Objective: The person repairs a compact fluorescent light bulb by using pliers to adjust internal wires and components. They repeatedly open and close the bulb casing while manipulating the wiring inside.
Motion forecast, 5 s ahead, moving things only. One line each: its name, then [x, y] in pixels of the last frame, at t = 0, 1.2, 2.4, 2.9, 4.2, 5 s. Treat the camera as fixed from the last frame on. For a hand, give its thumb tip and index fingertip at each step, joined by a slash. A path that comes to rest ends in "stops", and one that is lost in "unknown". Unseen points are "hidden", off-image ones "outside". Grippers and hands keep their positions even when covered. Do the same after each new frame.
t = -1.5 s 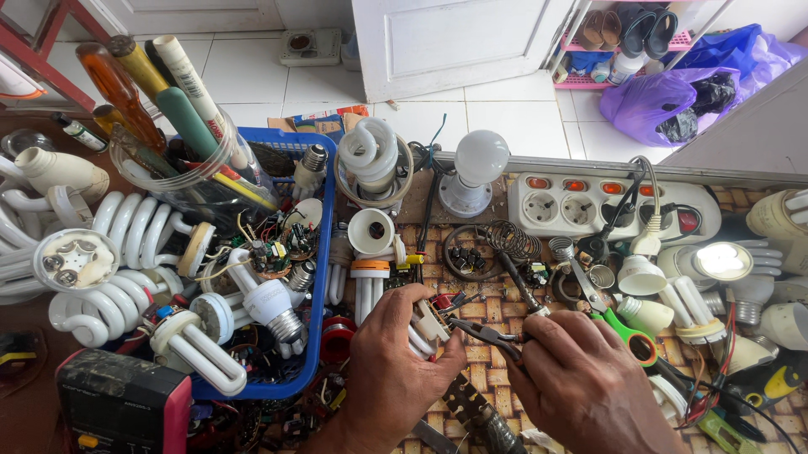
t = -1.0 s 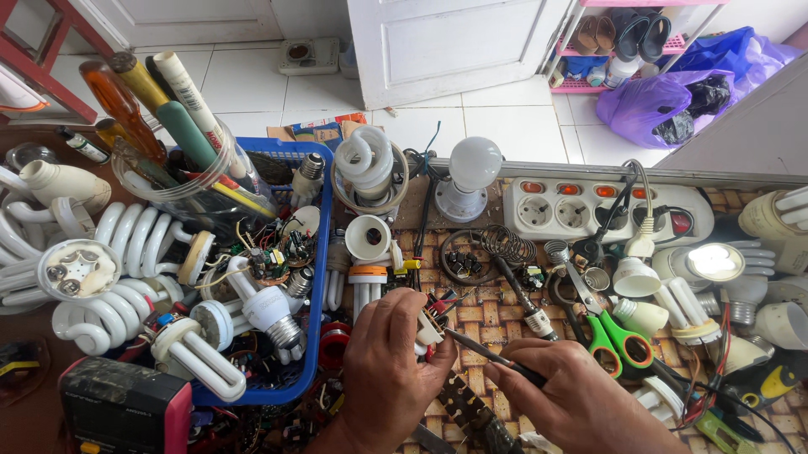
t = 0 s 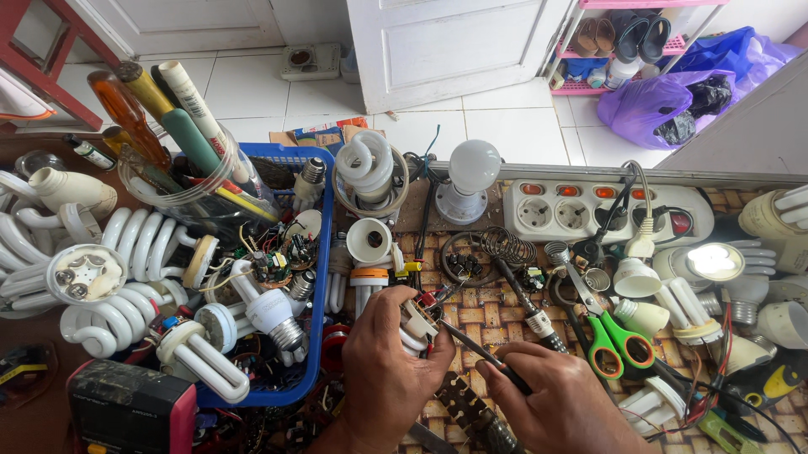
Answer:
white spiral CFL bulb with exposed circuit board: [418, 322] [430, 336] [431, 335] [439, 339] stops
black-handled needle-nose pliers: [486, 356] [492, 335] [497, 348] [497, 345] [500, 344] [498, 338]
left hand: [437, 330]/[415, 294] [461, 347]/[441, 306] [457, 344]/[439, 303] [465, 346]/[447, 307] stops
right hand: [481, 369]/[510, 397] [502, 349]/[512, 342] [502, 364]/[531, 374] [504, 362]/[530, 371] [504, 357]/[525, 367] [507, 355]/[525, 358]

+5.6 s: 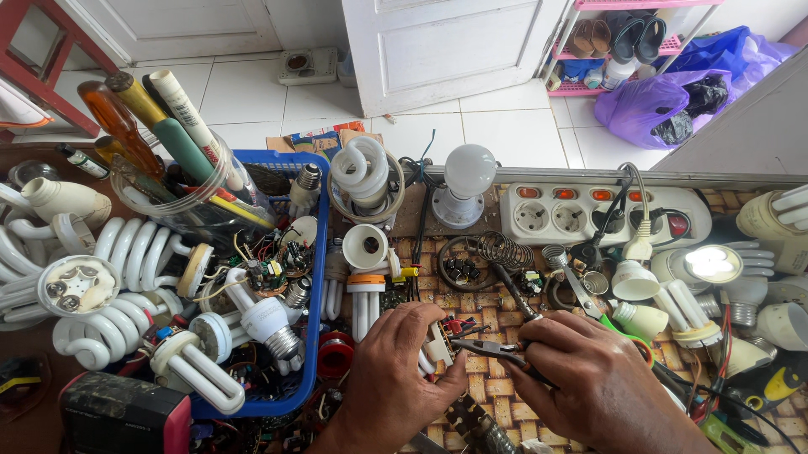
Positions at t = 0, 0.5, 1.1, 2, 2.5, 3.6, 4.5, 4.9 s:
white spiral CFL bulb with exposed circuit board: [436, 347] [451, 353] [428, 343] [432, 349] [425, 343] [438, 362] [440, 358] [375, 314]
black-handled needle-nose pliers: [496, 349] [511, 367] [508, 353] [497, 348] [518, 336] [515, 376] [517, 385] [505, 405]
left hand: [460, 353]/[444, 313] [467, 362]/[460, 327] [460, 350]/[441, 309] [461, 355]/[447, 313] [463, 350]/[438, 307] [426, 358]/[443, 315] [439, 345]/[449, 311] [356, 298]/[368, 274]
right hand: [505, 364]/[535, 378] [512, 380]/[555, 410] [509, 373]/[529, 379] [503, 363]/[537, 364] [523, 356]/[543, 362] [516, 374]/[505, 358] [492, 367]/[489, 354] [423, 284]/[413, 269]

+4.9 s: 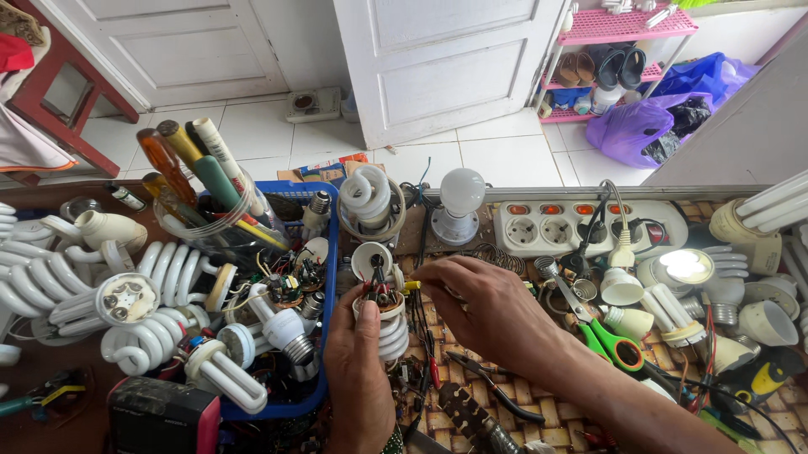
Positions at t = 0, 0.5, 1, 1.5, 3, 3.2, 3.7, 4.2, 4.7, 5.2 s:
white spiral CFL bulb with exposed circuit board: [384, 320] [359, 321] [418, 350] [440, 358] [427, 350] [434, 354] [447, 363] [450, 377] [450, 371] [446, 361]
white Osram bulb base casing: [371, 261] [375, 259] [497, 282] [532, 328] [524, 308] [521, 313] [515, 336] [506, 346] [494, 346] [493, 342]
left hand: [366, 305]/[376, 285] [359, 331]/[343, 291] [454, 358]/[420, 310] [474, 371]/[456, 325] [467, 366]/[437, 315] [478, 376]/[447, 321] [479, 375]/[467, 341] [468, 354]/[472, 355] [470, 359]/[477, 339] [475, 376]/[470, 335]
right hand: [425, 290]/[416, 277] [404, 292]/[396, 279] [508, 302]/[518, 297] [500, 379]/[481, 327] [527, 340]/[505, 254] [528, 355]/[502, 287] [518, 378]/[488, 311] [514, 377]/[480, 323] [494, 378]/[468, 323] [486, 374]/[463, 323]

